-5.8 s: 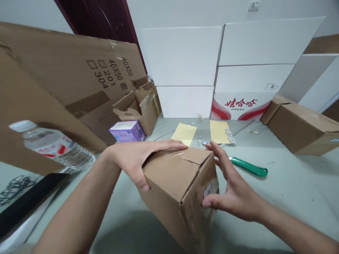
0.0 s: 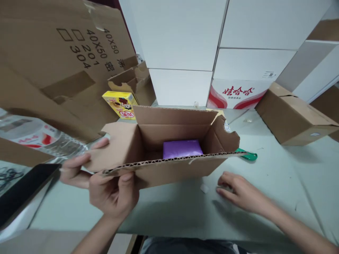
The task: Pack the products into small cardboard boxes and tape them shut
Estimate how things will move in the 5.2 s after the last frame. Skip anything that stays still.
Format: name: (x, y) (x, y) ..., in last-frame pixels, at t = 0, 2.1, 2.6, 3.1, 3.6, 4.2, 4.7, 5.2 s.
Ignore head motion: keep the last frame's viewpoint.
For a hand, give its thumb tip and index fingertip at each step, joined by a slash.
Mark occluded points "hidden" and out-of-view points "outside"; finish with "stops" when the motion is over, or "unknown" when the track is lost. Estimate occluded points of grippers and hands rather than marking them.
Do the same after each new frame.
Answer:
small cardboard box: (167, 148) (208, 186) (204, 177) (206, 175) (205, 175) (211, 182) (201, 186) (201, 186)
roll of clear tape: (143, 159) (143, 159) (143, 159) (143, 159) (144, 156) (188, 151) (193, 151) (192, 149)
left hand: (128, 170)/(127, 178) (153, 215)/(157, 201) (158, 182)/(152, 172) (136, 173)/(142, 156) (142, 164)/(147, 164) (190, 164)/(191, 159) (195, 170)/(205, 158) (197, 168)/(205, 157)
right hand: (219, 186)/(221, 189) (244, 150)/(237, 143) (245, 166)/(231, 166) (237, 171)/(229, 165) (237, 171)/(229, 164) (238, 171)/(232, 163) (210, 160)/(211, 165) (213, 160)/(210, 171)

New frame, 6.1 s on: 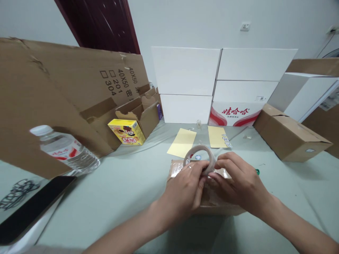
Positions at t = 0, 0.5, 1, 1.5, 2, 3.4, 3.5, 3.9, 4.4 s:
roll of clear tape: (199, 161) (214, 158) (202, 155) (202, 157) (194, 160) (195, 160) (194, 159) (188, 159) (152, 171)
green utility knife: (257, 171) (257, 171) (257, 171) (257, 171) (257, 171) (245, 167) (233, 168) (221, 161) (236, 160)
left hand: (203, 177)/(210, 167) (201, 176)/(199, 181) (198, 157)/(197, 165) (192, 147)/(190, 157) (184, 152)/(186, 158) (187, 156)/(189, 155) (186, 156)/(188, 155) (177, 150)/(179, 149) (151, 162)/(151, 159)
right hand: (214, 172)/(215, 174) (234, 154)/(237, 162) (231, 170)/(233, 179) (227, 172)/(223, 178) (222, 182)/(218, 189) (249, 168)/(236, 159) (242, 171)/(226, 164) (227, 163)/(217, 157) (237, 163)/(234, 160)

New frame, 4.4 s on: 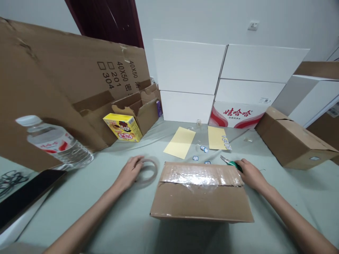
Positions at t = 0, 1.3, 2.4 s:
small cardboard box: (202, 193) (183, 188) (187, 213)
roll of clear tape: (145, 171) hidden (153, 168)
green utility knife: (235, 164) (248, 171) (248, 171)
left hand: (145, 161)/(145, 158) (163, 208)/(192, 164) (162, 245)/(198, 192)
right hand: (235, 167)/(233, 164) (224, 194)/(219, 190) (192, 160)/(193, 154)

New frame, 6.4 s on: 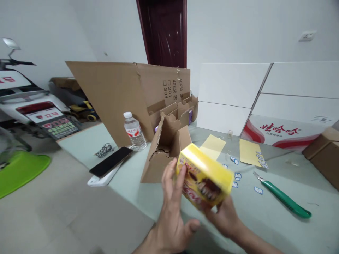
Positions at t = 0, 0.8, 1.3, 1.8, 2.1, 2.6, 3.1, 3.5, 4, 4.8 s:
small cardboard box: (164, 150) (219, 186) (250, 207) (252, 207) (253, 205) (248, 199) (248, 200) (246, 204) (247, 206) (250, 211)
yellow snack box: (204, 176) (226, 185) (246, 192) (232, 191) (232, 191) (232, 191) hidden hidden hidden hidden
roll of clear tape: hidden hidden hidden (186, 162) (186, 162) (186, 162) (186, 162) (186, 162) (184, 161) (243, 167)

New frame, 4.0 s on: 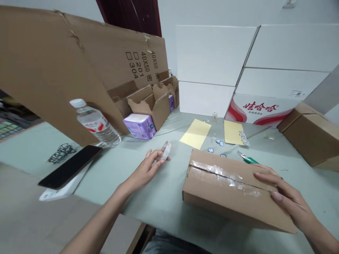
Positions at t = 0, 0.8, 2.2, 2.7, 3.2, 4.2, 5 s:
small cardboard box: (233, 189) (236, 194) (253, 198) stops
roll of clear tape: (165, 152) (231, 156) (218, 172) (238, 180) (230, 187) (249, 202) (247, 203)
left hand: (165, 160)/(166, 160) (234, 172)/(235, 149) (198, 138)/(200, 164) (227, 167)/(228, 164) (251, 185)/(242, 192) (237, 172)/(241, 171) (237, 173)/(235, 182)
right hand: (269, 189)/(253, 176) (267, 188)/(251, 175) (244, 196)/(229, 190) (263, 178)/(249, 168) (256, 170)/(238, 162) (302, 211)/(285, 209) (299, 213)/(287, 209)

